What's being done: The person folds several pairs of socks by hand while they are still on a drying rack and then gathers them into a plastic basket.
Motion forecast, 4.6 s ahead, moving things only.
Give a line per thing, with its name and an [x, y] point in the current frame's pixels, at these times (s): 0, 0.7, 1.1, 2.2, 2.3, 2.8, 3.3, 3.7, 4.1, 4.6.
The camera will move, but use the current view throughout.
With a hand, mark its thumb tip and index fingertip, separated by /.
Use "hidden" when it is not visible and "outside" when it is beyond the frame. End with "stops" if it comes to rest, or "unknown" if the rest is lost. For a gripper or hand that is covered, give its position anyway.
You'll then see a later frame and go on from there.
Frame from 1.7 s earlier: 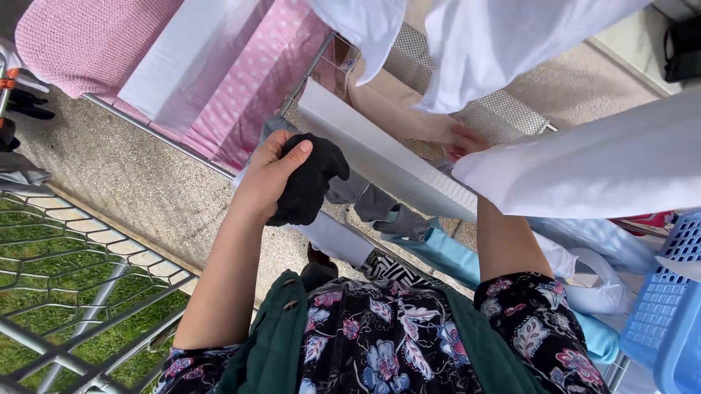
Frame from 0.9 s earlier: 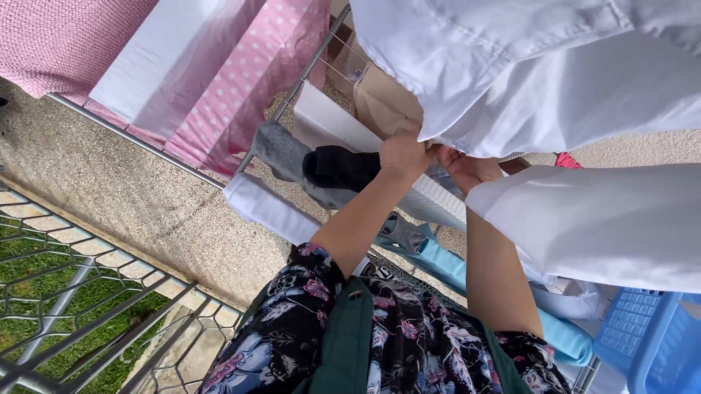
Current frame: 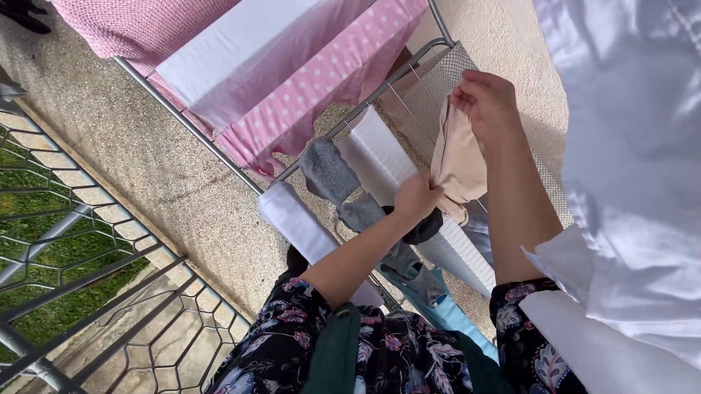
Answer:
black sock: [422, 227] [397, 196] [394, 188] [378, 149] [376, 151] [421, 186] [472, 221] [573, 229] [569, 249] [485, 193]
beige garment: [458, 155] [417, 122] [409, 131] [424, 108] [417, 115] stops
left hand: [438, 190]/[429, 191] [411, 146]/[403, 149] [403, 141]/[401, 147] [424, 99]/[410, 93] [432, 111]/[425, 102] [406, 177]/[404, 147] [455, 172]/[430, 169] [531, 170]/[529, 166] [500, 178]/[497, 175] [467, 179]/[462, 174]
right hand: [457, 84]/[461, 75] [398, 58]/[401, 51] [373, 67]/[381, 62] [431, 131]/[432, 121] [382, 161]/[395, 122] [468, 183]/[461, 181] [520, 300]/[533, 309] [603, 306]/[607, 311] [614, 259]/[613, 265] [587, 197]/[587, 199]

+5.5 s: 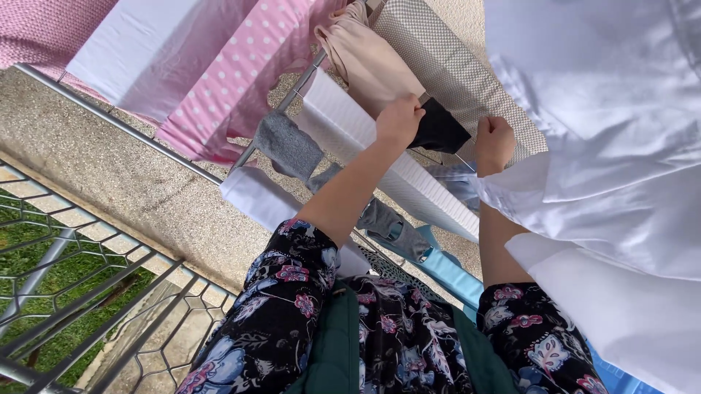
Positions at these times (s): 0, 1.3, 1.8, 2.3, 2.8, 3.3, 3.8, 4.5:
blue plastic laundry basket: [624, 380] [624, 380] outside outside [582, 292] [566, 245] [470, 160] [173, 280]
ribbed black sock: hidden outside outside outside outside [593, 278] outside outside
bunch of black socks: hidden outside outside outside outside [603, 352] outside outside
left hand: [423, 111]/[416, 115] [442, 158]/[437, 156] [554, 284]/[548, 273] [583, 304]/[577, 283] [492, 271]/[496, 251] [456, 250]/[449, 211] [393, 249]/[378, 215] outside
right hand: [485, 119]/[485, 120] outside outside outside [565, 224]/[588, 212] [464, 203]/[471, 171] [536, 269]/[549, 248] [550, 268]/[550, 237]

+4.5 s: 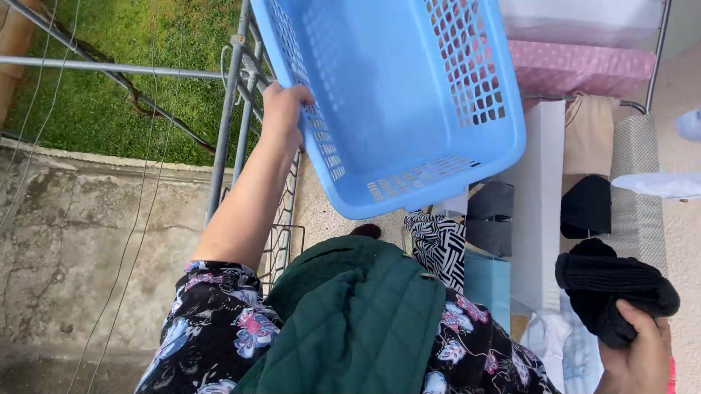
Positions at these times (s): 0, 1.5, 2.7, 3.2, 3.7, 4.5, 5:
blue plastic laundry basket: [383, 88] outside outside outside outside hidden hidden
ribbed black sock: [616, 279] [524, 94] [564, 77] outside outside outside outside
bunch of black socks: [605, 312] [508, 93] [548, 69] outside outside outside outside
left hand: [310, 99]/[303, 89] outside/[199, 3] outside outside outside unknown
right hand: [619, 303]/[640, 282] [562, 195]/[571, 174] [582, 195]/[586, 183] unknown

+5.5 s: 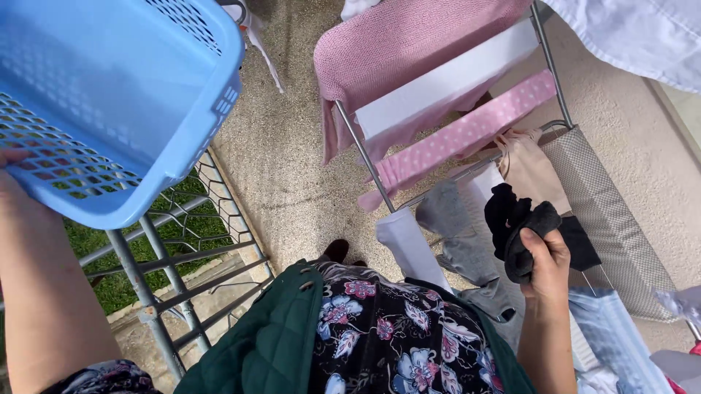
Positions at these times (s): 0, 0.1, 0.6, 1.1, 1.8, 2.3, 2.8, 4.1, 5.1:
blue plastic laundry basket: [104, 93] [84, 110] [62, 123] [188, 18] [299, 26] [320, 60] [324, 79] [313, 46] [313, 46]
ribbed black sock: [531, 241] [521, 229] [464, 179] [248, 146] [274, 90] [300, 88] [312, 112] [293, 69] outside
bunch of black socks: [506, 217] [494, 209] [431, 173] [226, 142] [258, 87] [288, 85] [303, 110] [283, 74] outside
left hand: [12, 156]/outside [15, 168]/outside outside [110, 53]/[77, 22] [261, 28]/[254, 24] [238, 68]/[239, 68] [212, 94]/[215, 95] [223, 99]/[228, 100] outside
right hand: [518, 226]/[526, 223] [515, 233]/[517, 227] [457, 199]/[460, 178] [231, 121]/[240, 131] [282, 58]/[260, 73] [305, 69]/[294, 79] [315, 95]/[315, 103] [293, 63]/[292, 66] outside

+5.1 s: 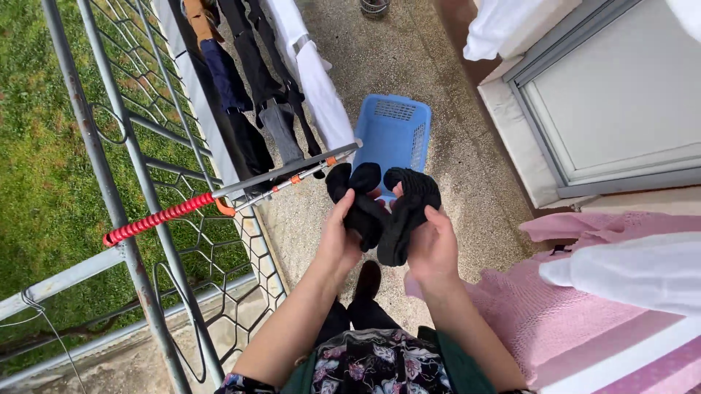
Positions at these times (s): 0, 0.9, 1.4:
ribbed black sock: [407, 210] outside outside
bunch of black socks: [355, 199] [505, 275] outside
left hand: [352, 190]/[364, 191] [520, 290]/[494, 267] outside
right hand: [425, 203]/[415, 188] outside outside

